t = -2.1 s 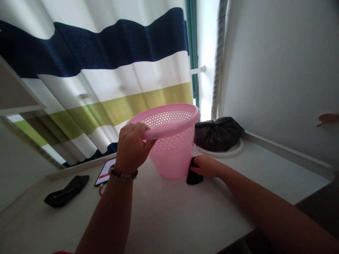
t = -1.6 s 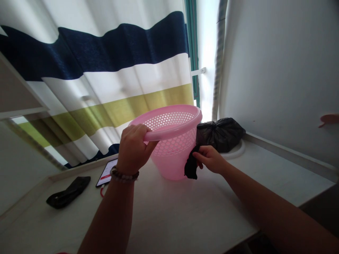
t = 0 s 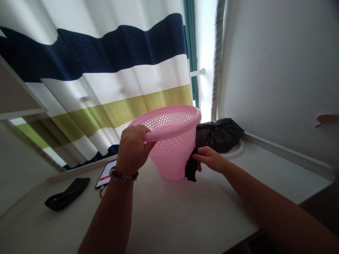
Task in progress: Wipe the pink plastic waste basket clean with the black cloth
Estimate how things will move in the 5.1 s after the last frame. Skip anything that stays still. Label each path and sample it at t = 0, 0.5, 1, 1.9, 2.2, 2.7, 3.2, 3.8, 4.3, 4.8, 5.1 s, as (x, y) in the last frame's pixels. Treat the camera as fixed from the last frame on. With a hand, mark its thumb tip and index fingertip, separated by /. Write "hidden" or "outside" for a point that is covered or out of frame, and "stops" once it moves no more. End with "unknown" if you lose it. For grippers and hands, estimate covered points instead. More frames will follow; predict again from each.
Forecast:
pink plastic waste basket: (170, 143) (171, 142) (171, 142) (162, 146) (163, 146) (163, 146) (165, 145) (166, 144) (168, 144) stops
black cloth: (191, 167) (191, 164) (194, 175) (191, 178) (190, 162) (192, 167) (195, 162) (197, 170) (190, 164) (186, 180) (187, 162)
left hand: (157, 138)/(150, 137) (158, 138)/(150, 137) (159, 137)/(150, 138) (158, 138)/(149, 138) (157, 139)/(149, 139) (157, 139)/(148, 139) (157, 139)/(148, 140) (157, 139)/(149, 139) (156, 139)/(149, 139) (156, 137)/(150, 137) (153, 142)/(156, 127)
right hand: (193, 157)/(196, 164) (192, 156)/(196, 163) (191, 169)/(196, 176) (188, 170)/(194, 176) (194, 154)/(197, 160) (191, 159)/(195, 164) (195, 154)/(204, 159) (195, 161)/(198, 166) (194, 155)/(195, 163) (187, 174)/(193, 180) (193, 153)/(196, 161)

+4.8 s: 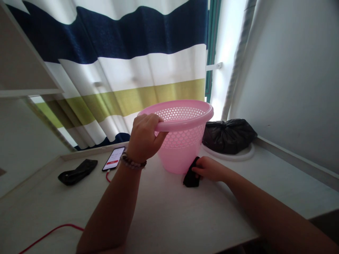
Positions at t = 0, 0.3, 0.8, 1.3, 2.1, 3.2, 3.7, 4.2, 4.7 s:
black cloth: (191, 176) (195, 158) (192, 170) (205, 160) (198, 168) (203, 169) (200, 161) (197, 169) (199, 162)
left hand: (169, 129)/(163, 128) (166, 132)/(171, 117) (170, 129)/(171, 117) (168, 129)/(157, 125) (158, 129)/(150, 127) (157, 129)/(152, 124) (183, 135)/(172, 127) (177, 135)/(163, 130) (177, 138)/(160, 130)
right hand: (193, 170)/(198, 177) (203, 150)/(204, 158) (193, 164)/(197, 169) (206, 148)/(207, 155) (201, 161)/(205, 173) (202, 161)/(207, 168) (203, 150)/(209, 157) (198, 161)/(202, 167) (200, 153)/(202, 157)

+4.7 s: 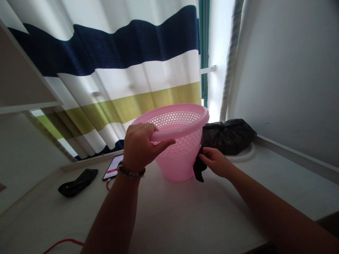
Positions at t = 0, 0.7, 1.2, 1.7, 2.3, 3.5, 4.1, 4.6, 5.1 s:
pink plastic waste basket: (176, 142) (172, 144) (170, 145) (173, 145) (177, 141) (174, 140) stops
black cloth: (199, 166) (200, 165) (200, 175) (199, 179) (198, 183) (196, 161) (195, 166) stops
left hand: (174, 143)/(156, 136) (174, 144)/(156, 138) (170, 142)/(153, 140) (159, 134)/(151, 140) (161, 133)/(152, 139) (173, 139)/(161, 132) stops
right hand: (199, 157)/(201, 160) (200, 156)/(205, 159) (198, 168)/(202, 168) unknown

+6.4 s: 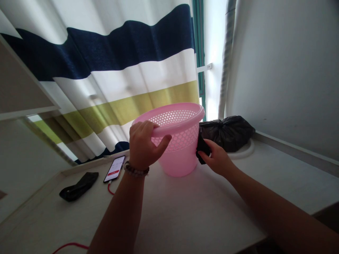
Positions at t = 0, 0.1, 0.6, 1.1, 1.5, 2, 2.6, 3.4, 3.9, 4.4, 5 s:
black cloth: (202, 147) (201, 149) (202, 150) (202, 145) (200, 155) (200, 154) (200, 154) (201, 159) (198, 154) (199, 163) (199, 161)
left hand: (169, 137)/(159, 132) (169, 137)/(159, 132) (169, 137)/(159, 132) (169, 137)/(158, 132) (170, 138)/(160, 132) (170, 137)/(159, 131) (165, 137)/(159, 131) (167, 138)/(159, 133) (169, 140)/(153, 138) stops
right hand: (201, 153)/(199, 142) (200, 157)/(197, 148) (203, 155)/(198, 139) (209, 154)/(199, 138) (201, 158)/(194, 142) (198, 163)/(193, 146) (198, 163)/(193, 146) (200, 164)/(198, 152) (200, 153)/(200, 151) (201, 162)/(197, 158) (201, 160)/(197, 156)

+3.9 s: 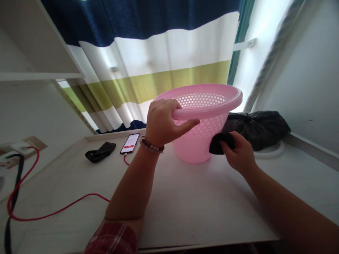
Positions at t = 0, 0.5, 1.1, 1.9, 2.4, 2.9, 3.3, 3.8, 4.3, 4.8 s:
pink plastic waste basket: (198, 123) (198, 123) (200, 122) (201, 122) (203, 122) (197, 125) (197, 124) (203, 124) (200, 124) (190, 127)
black cloth: (220, 143) (217, 154) (218, 151) (220, 146) (222, 143) (216, 154) (214, 157) (215, 148) (202, 168) (214, 146)
left hand: (199, 121)/(179, 116) (197, 122)/(177, 116) (194, 121)/(176, 115) (194, 121)/(177, 114) (190, 114)/(179, 114) (164, 102)/(163, 115) (164, 103)/(170, 96) (198, 118)/(183, 117) (200, 118)/(181, 118) (200, 119)/(178, 119)
right hand: (223, 143)/(223, 141) (218, 152)/(215, 148) (220, 151)/(217, 146) (223, 147)/(222, 141) (222, 147)/(223, 138) (219, 156)/(213, 150) (219, 160)/(212, 155) (218, 150)/(218, 147) (202, 167)/(206, 167) (215, 146)/(215, 144)

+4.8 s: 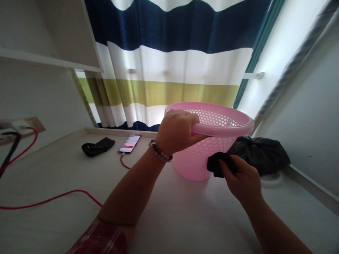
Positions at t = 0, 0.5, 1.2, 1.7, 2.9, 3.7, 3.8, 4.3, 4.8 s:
pink plastic waste basket: (202, 140) (206, 138) (209, 138) stops
black cloth: (219, 164) (205, 177) (204, 181) (218, 165) (217, 162) (205, 176) (205, 177) (224, 161) (215, 170)
left hand: (215, 135)/(192, 131) (213, 134)/(192, 130) (209, 131)/(194, 129) (207, 132)/(193, 130) (209, 131)/(194, 128) (206, 131)/(194, 128) (205, 131)/(194, 128) (207, 131)/(194, 128) (208, 131)/(195, 127)
right hand: (220, 164)/(220, 162) (209, 172)/(208, 177) (205, 182)/(207, 180) (226, 163)/(219, 166) (221, 168)/(221, 156) (207, 181)/(209, 179) (208, 180)/(210, 179) (227, 166)/(227, 158) (219, 172)/(219, 170)

